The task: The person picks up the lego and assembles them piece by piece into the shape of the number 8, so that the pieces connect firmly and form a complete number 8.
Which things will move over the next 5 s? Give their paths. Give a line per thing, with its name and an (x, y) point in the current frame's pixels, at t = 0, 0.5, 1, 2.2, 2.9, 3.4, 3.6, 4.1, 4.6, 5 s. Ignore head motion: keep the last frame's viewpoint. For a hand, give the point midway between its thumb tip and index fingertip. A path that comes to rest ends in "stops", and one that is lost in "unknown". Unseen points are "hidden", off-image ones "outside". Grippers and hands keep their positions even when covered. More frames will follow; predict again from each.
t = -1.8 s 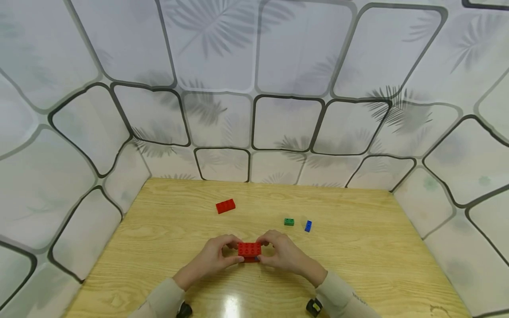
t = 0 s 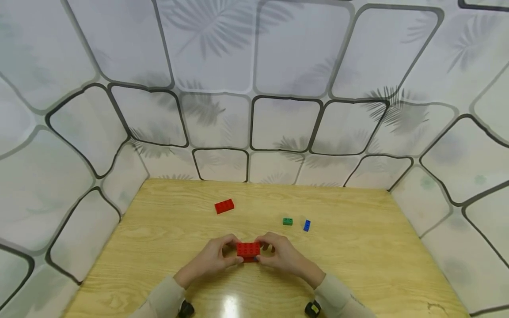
right hand: (254, 251) (255, 251) (255, 251) (270, 240) (295, 228) (304, 223) stops

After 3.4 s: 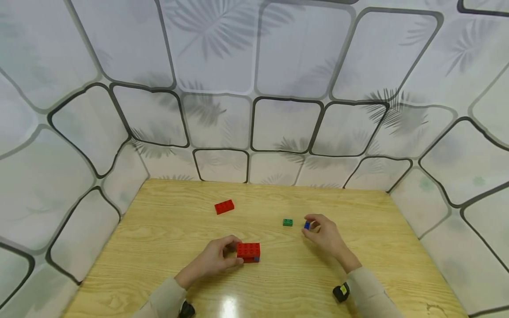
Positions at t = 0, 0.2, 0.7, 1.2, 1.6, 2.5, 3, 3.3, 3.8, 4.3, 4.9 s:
small blue lego brick: (307, 225) (307, 225) (307, 225) (307, 225) (307, 225) (295, 225) (285, 227) (279, 230) (268, 236) (262, 241) (262, 241)
right hand: (304, 224) (306, 223) (307, 223) (307, 225) (307, 225) (294, 224) (284, 228) (277, 231) (266, 238) (260, 242) (260, 242)

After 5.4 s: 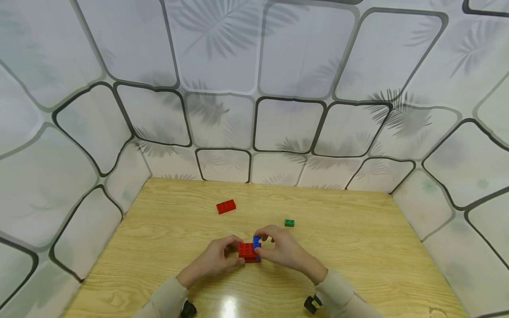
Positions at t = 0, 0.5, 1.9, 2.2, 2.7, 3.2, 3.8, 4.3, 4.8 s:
small blue lego brick: (256, 242) (247, 244) (242, 246) stops
right hand: (254, 243) (245, 246) (240, 248) (241, 248) (240, 248) (240, 248) (240, 248) (254, 235) (272, 228)

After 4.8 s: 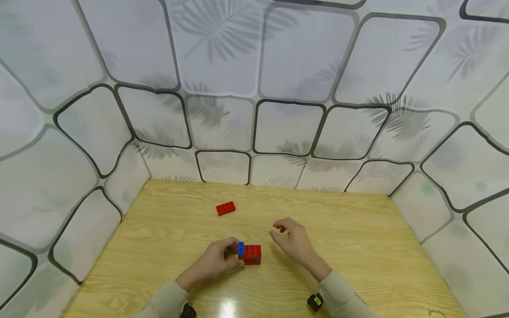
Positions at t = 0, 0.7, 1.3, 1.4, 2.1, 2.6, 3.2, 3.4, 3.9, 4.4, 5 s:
small green lego brick: (289, 225) (289, 225) (289, 225) (289, 225) (289, 225) (288, 225) (286, 226) (283, 227) (273, 232) (264, 240) (261, 243)
right hand: (272, 230) (283, 227) (289, 227) (289, 227) (290, 226) (286, 226) (284, 226) (280, 227) (271, 232) (261, 240) (258, 244)

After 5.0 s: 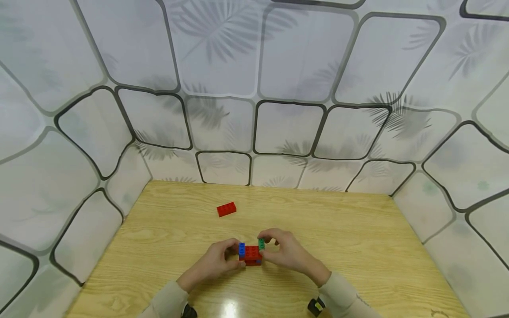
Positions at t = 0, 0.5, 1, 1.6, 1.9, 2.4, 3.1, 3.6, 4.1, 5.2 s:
left hand: (245, 256) (245, 256) (245, 256) (246, 256) (246, 255) (246, 256) (246, 256) (247, 256) (246, 257) (217, 211)

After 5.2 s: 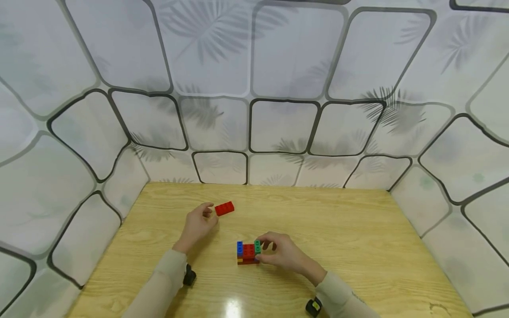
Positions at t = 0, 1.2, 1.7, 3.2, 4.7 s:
long red lego brick: (224, 208) (225, 208) (225, 208) (241, 226) (248, 242)
left hand: (215, 211) (219, 211) (219, 212) (235, 228) (242, 244)

